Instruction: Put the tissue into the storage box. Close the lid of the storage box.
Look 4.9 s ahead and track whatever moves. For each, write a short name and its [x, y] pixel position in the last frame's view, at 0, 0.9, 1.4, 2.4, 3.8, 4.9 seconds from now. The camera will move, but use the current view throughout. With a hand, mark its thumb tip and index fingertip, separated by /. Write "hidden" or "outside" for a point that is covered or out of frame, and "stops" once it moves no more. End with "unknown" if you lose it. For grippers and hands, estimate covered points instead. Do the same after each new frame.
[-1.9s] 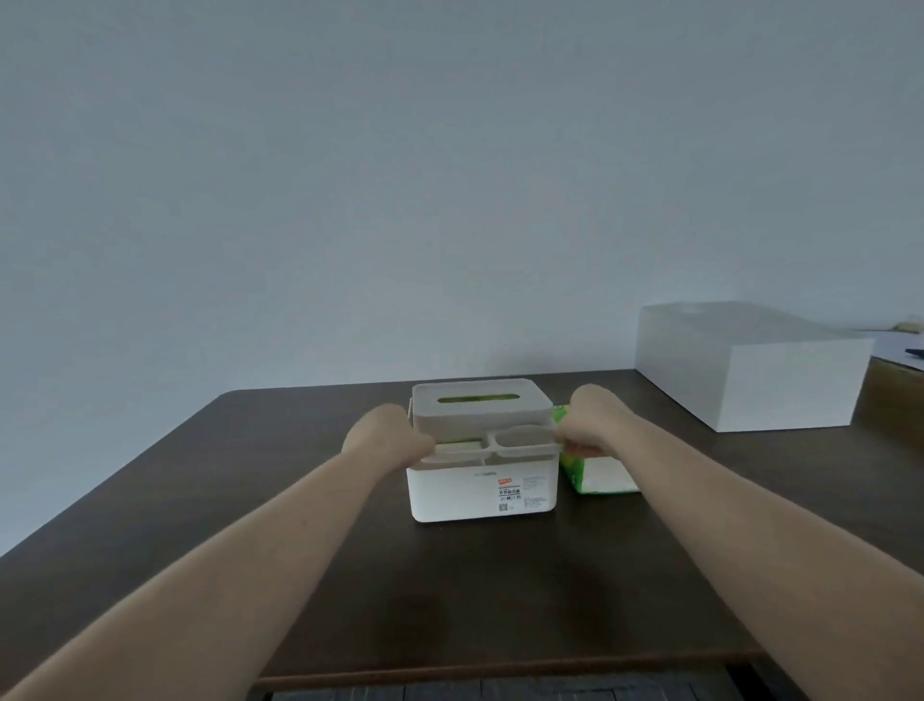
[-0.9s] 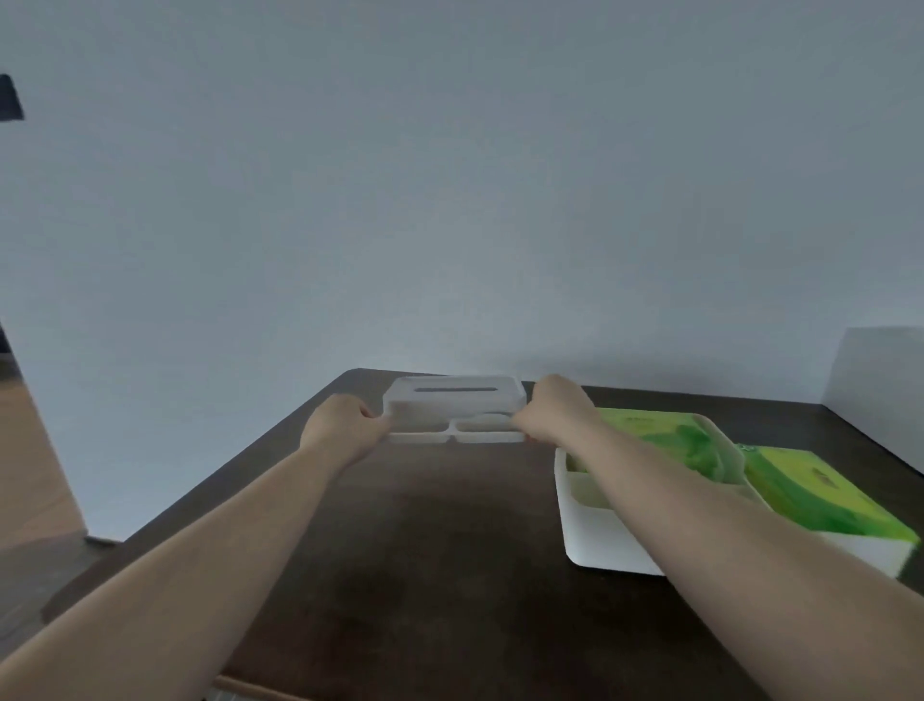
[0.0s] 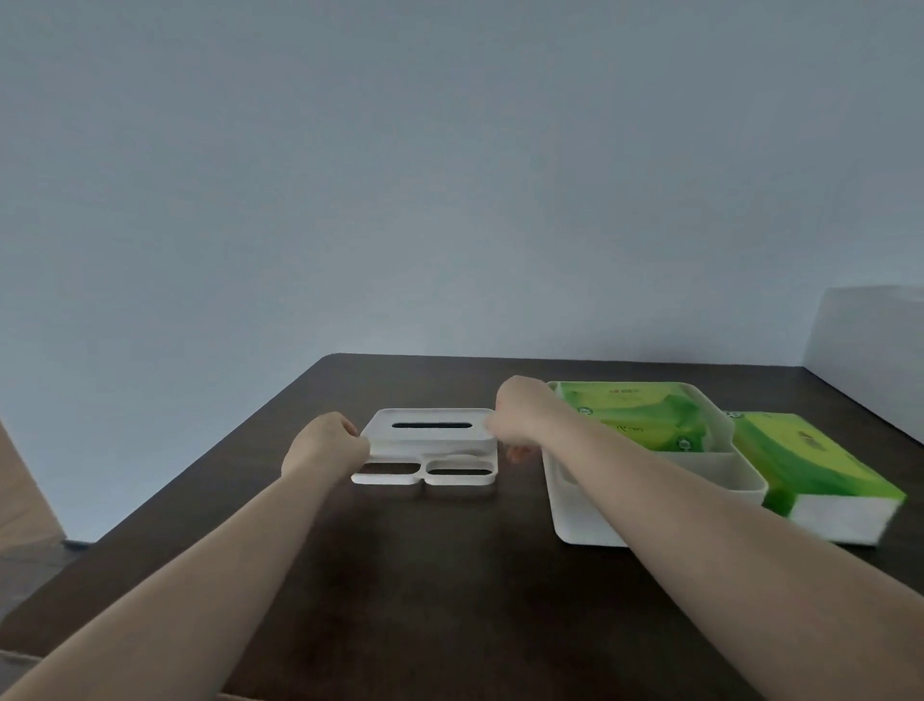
white slotted box lid: [427, 441] [431, 434] [431, 434] [431, 434] [421, 442] [599, 366]
flat green tissue pack: [635, 416] [656, 418] [618, 364] [536, 392] stops
full green tissue pack: [808, 474] [806, 487] [807, 448] [641, 399] [630, 414] [630, 414]
left hand: [354, 440]/[355, 439] [614, 383]/[580, 411] [550, 339]/[551, 339] [499, 377]/[499, 397] [350, 452]/[345, 470] [489, 375]/[489, 395]
right hand: [509, 426]/[505, 445] [738, 447]/[777, 417] [771, 443]/[793, 391] [651, 432]/[590, 367] [478, 443]/[485, 418] [670, 363]/[691, 377]

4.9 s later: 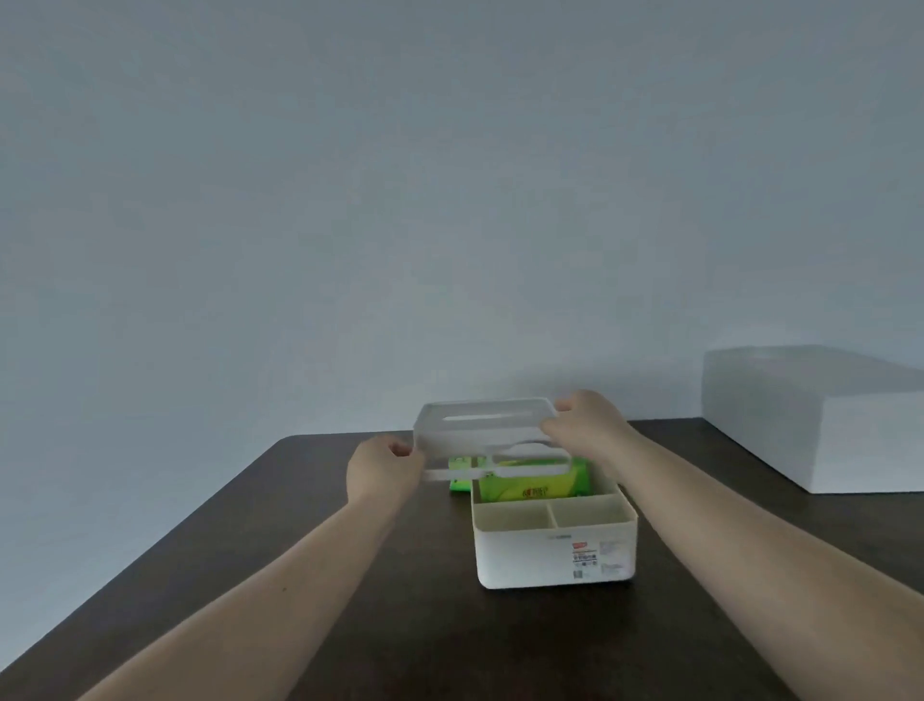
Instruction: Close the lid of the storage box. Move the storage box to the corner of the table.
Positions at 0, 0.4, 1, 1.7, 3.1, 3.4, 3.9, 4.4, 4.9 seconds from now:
white slotted box lid: [488, 431] [552, 459] [555, 471] [546, 472] [550, 480] [553, 478] [629, 451] [677, 408] [678, 396]
white storage box: [553, 538] [553, 538] [553, 538] [553, 538] [558, 547] [558, 546] [636, 513] [683, 455] [681, 437]
full green tissue pack: [534, 480] [534, 480] [534, 480] [534, 480] [534, 480] [546, 463] [616, 437] [667, 399] [669, 388]
left hand: [415, 444]/[417, 462] [470, 479]/[471, 486] [469, 468]/[460, 502] [487, 445]/[502, 441] [479, 531]/[495, 531] [470, 519]/[481, 525] [551, 484]/[557, 491] [615, 435]/[621, 447] [628, 422]/[633, 425]
right hand: [552, 424]/[563, 434] [608, 454]/[629, 460] [622, 478]/[628, 482] [591, 444]/[584, 455] [590, 501]/[603, 502] [637, 525]/[626, 531] [714, 496]/[698, 503] [745, 441]/[736, 447] [734, 414]/[733, 430]

